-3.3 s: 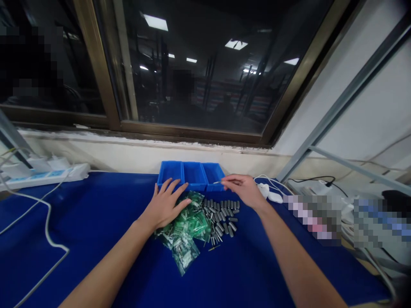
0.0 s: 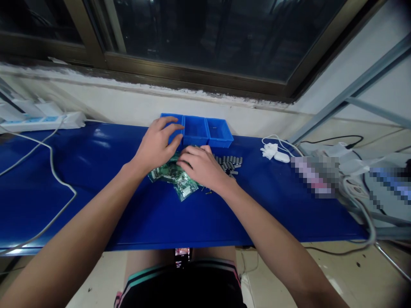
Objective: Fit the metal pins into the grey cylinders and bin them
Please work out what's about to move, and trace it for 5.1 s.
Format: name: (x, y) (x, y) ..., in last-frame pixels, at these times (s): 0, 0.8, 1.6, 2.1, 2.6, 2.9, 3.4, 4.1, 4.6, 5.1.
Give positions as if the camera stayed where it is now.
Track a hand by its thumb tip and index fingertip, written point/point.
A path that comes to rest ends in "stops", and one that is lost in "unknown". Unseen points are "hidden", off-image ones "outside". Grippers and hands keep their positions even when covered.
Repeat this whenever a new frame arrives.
small green plastic bag of parts: hidden (193, 142) (172, 127) stops
left hand: (182, 134)/(184, 128) (194, 141)/(189, 148) (176, 136)/(177, 128) (159, 128)/(157, 133) (179, 129)/(179, 131) (184, 136)/(183, 137) (188, 143)/(189, 146) (191, 158)/(191, 158) (193, 154)/(193, 149) (197, 148)/(194, 156)
right hand: (178, 162)/(179, 165) (196, 142)/(197, 145) (206, 148)/(203, 147) (210, 158)/(207, 159) (204, 157)/(202, 156) (208, 157)/(204, 154) (207, 155)/(205, 156) (204, 158)/(203, 162) (205, 159)/(206, 160) (201, 153)/(199, 154)

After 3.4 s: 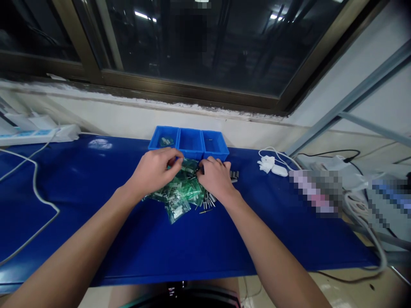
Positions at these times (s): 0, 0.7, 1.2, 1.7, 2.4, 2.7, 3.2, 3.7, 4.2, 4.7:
thin metal pin: hidden hidden hidden hidden (189, 160) (214, 158) hidden hidden hidden hidden
small green plastic bag of parts: hidden hidden hidden hidden hidden (185, 166) (184, 166) (186, 157) (188, 152) (167, 137)
left hand: (181, 159)/(182, 161) (185, 173)/(185, 172) (187, 169)/(188, 163) (190, 164)/(187, 172) (183, 149)/(185, 167) (172, 145)/(170, 158) (173, 162)/(174, 163) (186, 160)/(186, 157) (187, 157)/(181, 167) (159, 146)/(165, 134)
right hand: (202, 169)/(200, 169) (199, 172)/(198, 176) (200, 174)/(200, 175) (194, 168)/(192, 170) (197, 157)/(195, 157) (220, 145)/(221, 156) (190, 163)/(194, 168) (190, 156)/(192, 157) (190, 158)/(191, 163) (184, 181)/(187, 178)

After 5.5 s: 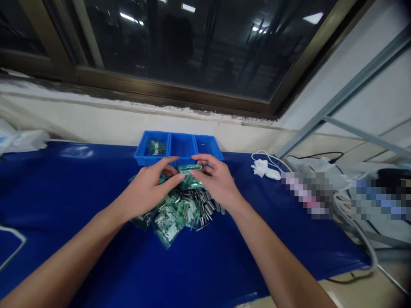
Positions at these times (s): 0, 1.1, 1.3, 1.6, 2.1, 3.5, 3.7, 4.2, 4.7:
small green plastic bag of parts: (190, 175) (158, 149) (157, 149) (157, 149) (157, 149) (157, 149) hidden hidden hidden
small green plastic bag of parts: hidden (172, 177) (172, 177) (187, 174) (181, 169) (154, 137) (157, 148) stops
left hand: (185, 176)/(182, 161) (147, 159)/(160, 151) (159, 165)/(169, 159) (179, 177)/(178, 163) (183, 173)/(181, 174) (152, 150)/(152, 141) (155, 156)/(153, 138) (172, 165)/(170, 156) (183, 175)/(181, 176)
right hand: (190, 174)/(189, 161) (189, 182)/(177, 178) (188, 183)/(178, 181) (196, 168)/(188, 166) (185, 171)/(186, 169) (189, 183)/(184, 177) (190, 180)/(182, 177) (190, 174)/(181, 169) (185, 171)/(182, 169)

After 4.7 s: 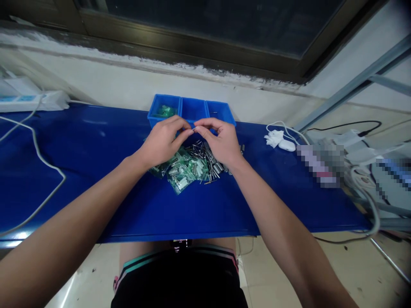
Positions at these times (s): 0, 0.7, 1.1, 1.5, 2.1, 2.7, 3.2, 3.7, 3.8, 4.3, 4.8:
thin metal pin: hidden hidden hidden hidden (196, 125) hidden hidden (215, 106) (229, 103) hidden hidden
small green plastic bag of parts: hidden hidden hidden hidden hidden hidden hidden hidden hidden (167, 136) (176, 128)
left hand: (193, 131)/(191, 134) (178, 125)/(178, 127) (176, 143)/(176, 136) (181, 137)/(185, 128) (192, 128)/(196, 126) (157, 109)/(166, 108) (162, 113)/(167, 113) (175, 121)/(180, 122) (176, 126)/(180, 124) (165, 142)/(170, 136) (178, 129)/(183, 125)
right hand: (195, 128)/(193, 126) (223, 114)/(223, 118) (196, 146)/(192, 146) (199, 140)/(191, 140) (203, 121)/(205, 134) (199, 137)/(193, 138) (198, 142)/(191, 145) (221, 106)/(218, 105) (236, 100)/(232, 107) (229, 111)/(227, 115) (193, 138)/(192, 122)

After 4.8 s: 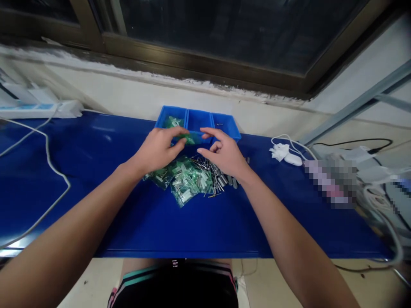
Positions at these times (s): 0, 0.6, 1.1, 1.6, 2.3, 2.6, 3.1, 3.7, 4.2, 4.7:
small green plastic bag of parts: (184, 138) (177, 113) (175, 123) stops
thin metal pin: hidden hidden hidden hidden (206, 144) (224, 122) (227, 128) hidden hidden hidden
left hand: (185, 138)/(189, 134) (176, 116)/(176, 112) (186, 130)/(181, 120) (192, 136)/(192, 132) (199, 149)/(200, 145) (196, 146)/(196, 142) (194, 146)/(193, 140) (193, 147)/(194, 141) (190, 148)/(192, 141) (187, 150)/(191, 146)
right hand: (199, 148)/(199, 132) (196, 142)/(197, 130) (203, 156)/(196, 153) (205, 151)/(195, 151) (208, 143)/(205, 141) (230, 119)/(229, 123) (234, 126)/(232, 135) (232, 128)/(233, 138) (233, 127)/(234, 136) (223, 133)/(223, 131)

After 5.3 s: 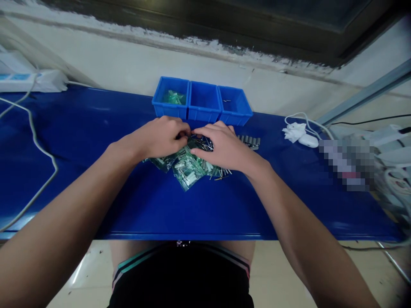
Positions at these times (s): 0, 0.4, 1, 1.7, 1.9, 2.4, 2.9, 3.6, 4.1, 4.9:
thin metal pin: hidden hidden hidden hidden hidden (207, 134) (204, 122) (238, 102) hidden hidden
small green plastic bag of parts: hidden hidden hidden hidden hidden hidden hidden (186, 142) (189, 141) (199, 131)
left hand: (184, 139)/(190, 138) (186, 136)/(192, 136) (189, 137)/(193, 136) (194, 148)/(196, 133) (198, 144)/(197, 130) (207, 143)/(199, 136) (202, 127)/(199, 132) (192, 149)/(191, 135) (199, 153)/(197, 134) (207, 122)/(203, 92)
right hand: (192, 151)/(190, 136) (200, 144)/(192, 136) (205, 141)/(193, 140) (205, 139)/(195, 137) (208, 134)/(196, 132) (208, 124)/(196, 112) (207, 117)/(205, 114) (247, 93)/(243, 110) (240, 95)/(235, 107) (207, 129)/(192, 108)

